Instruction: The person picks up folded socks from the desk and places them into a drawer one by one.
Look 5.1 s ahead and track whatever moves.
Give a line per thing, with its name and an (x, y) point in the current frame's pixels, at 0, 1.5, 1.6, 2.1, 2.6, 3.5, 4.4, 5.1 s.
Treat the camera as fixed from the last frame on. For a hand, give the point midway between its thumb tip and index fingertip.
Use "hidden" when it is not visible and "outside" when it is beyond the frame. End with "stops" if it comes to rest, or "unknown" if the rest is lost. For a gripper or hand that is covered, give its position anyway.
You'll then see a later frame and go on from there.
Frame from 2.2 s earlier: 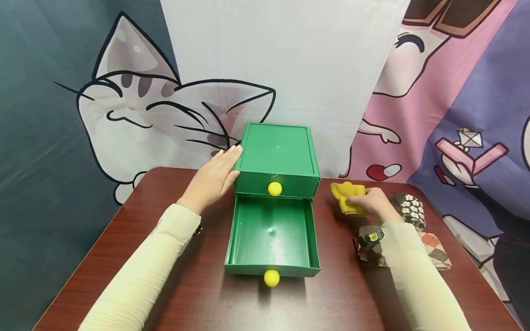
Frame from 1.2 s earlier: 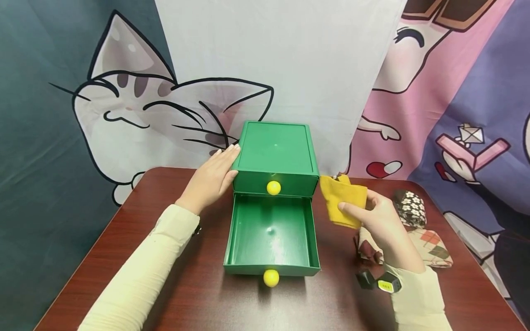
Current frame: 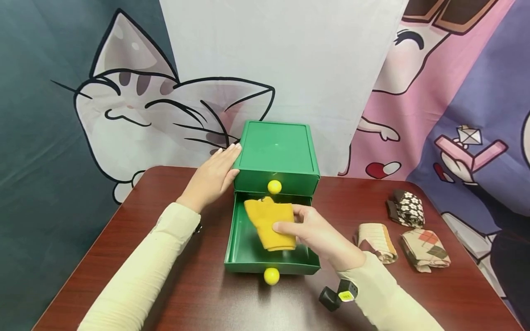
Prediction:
yellow folded socks: (271, 222) (252, 241) stops
right hand: (274, 223) (268, 229) (272, 226) (310, 218) (360, 207) (382, 242) (380, 245) (373, 240)

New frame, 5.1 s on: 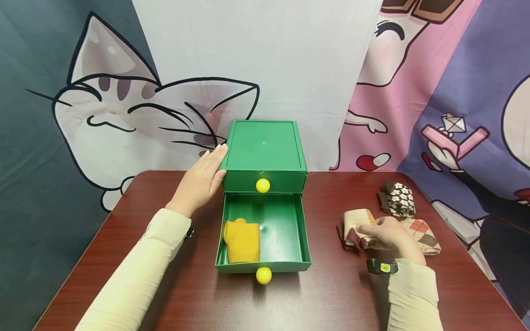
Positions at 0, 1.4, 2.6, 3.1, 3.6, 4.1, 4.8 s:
cream and maroon folded socks: (359, 229) (350, 208) (311, 213) (280, 222) (276, 227) (274, 235) (278, 237)
right hand: (365, 233) (353, 207) (317, 208) (286, 213) (282, 220) (281, 233) (288, 237)

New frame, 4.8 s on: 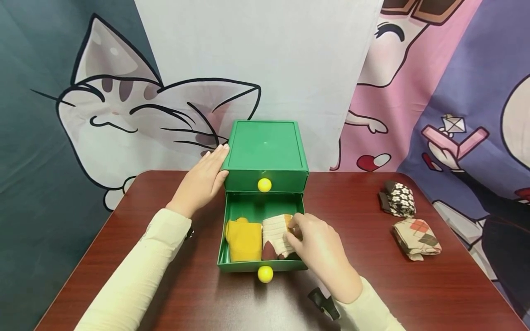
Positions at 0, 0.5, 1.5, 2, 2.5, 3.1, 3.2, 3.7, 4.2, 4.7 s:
green drawer with yellow knob: (265, 234) (265, 234) (265, 234) (264, 234) (264, 224) (265, 212) (265, 210) (265, 203) stops
right hand: (290, 236) (281, 252) (263, 292) (261, 287) (261, 264) (263, 239) (262, 235) (262, 220) (262, 215) (268, 224)

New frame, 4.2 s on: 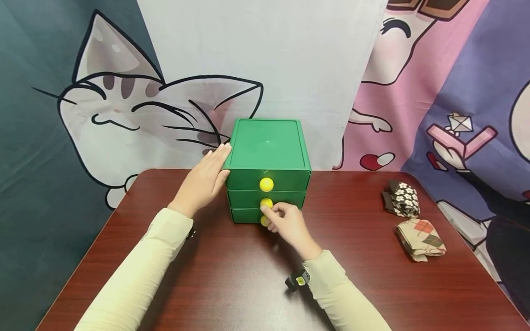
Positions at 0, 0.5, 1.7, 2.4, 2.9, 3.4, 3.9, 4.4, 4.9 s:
green drawer with yellow knob: (265, 216) (265, 216) (266, 225) (267, 239) (268, 245) stops
right hand: (263, 214) (270, 223) (263, 244) (266, 276) (269, 292) (271, 299) (316, 240) (385, 205) (427, 217)

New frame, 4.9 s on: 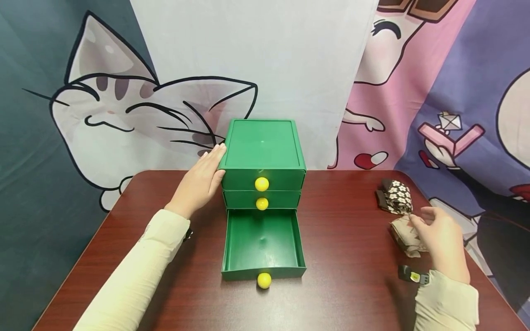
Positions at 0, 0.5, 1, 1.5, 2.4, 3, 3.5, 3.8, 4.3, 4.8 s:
beige argyle folded socks: (410, 234) (410, 234) (408, 233) (401, 233) (383, 220) (363, 211) (347, 208) (336, 209) (302, 218) (273, 231)
right hand: (419, 214) (419, 228) (414, 232) (407, 234) (391, 217) (370, 207) (354, 203) (343, 204) (311, 214) (279, 228)

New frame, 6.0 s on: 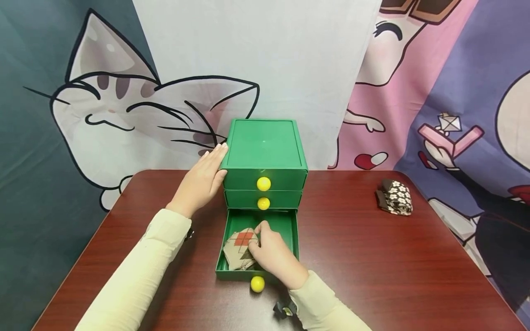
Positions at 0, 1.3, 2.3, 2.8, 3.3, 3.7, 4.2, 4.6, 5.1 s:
dark floral folded socks: (395, 198) (395, 198) (395, 198) (393, 197) (390, 196) (385, 195) (380, 195) (377, 197) (363, 199)
right hand: (253, 240) (294, 208) (401, 188) (410, 196) (398, 202) (393, 200) (386, 198) (380, 201) (366, 202)

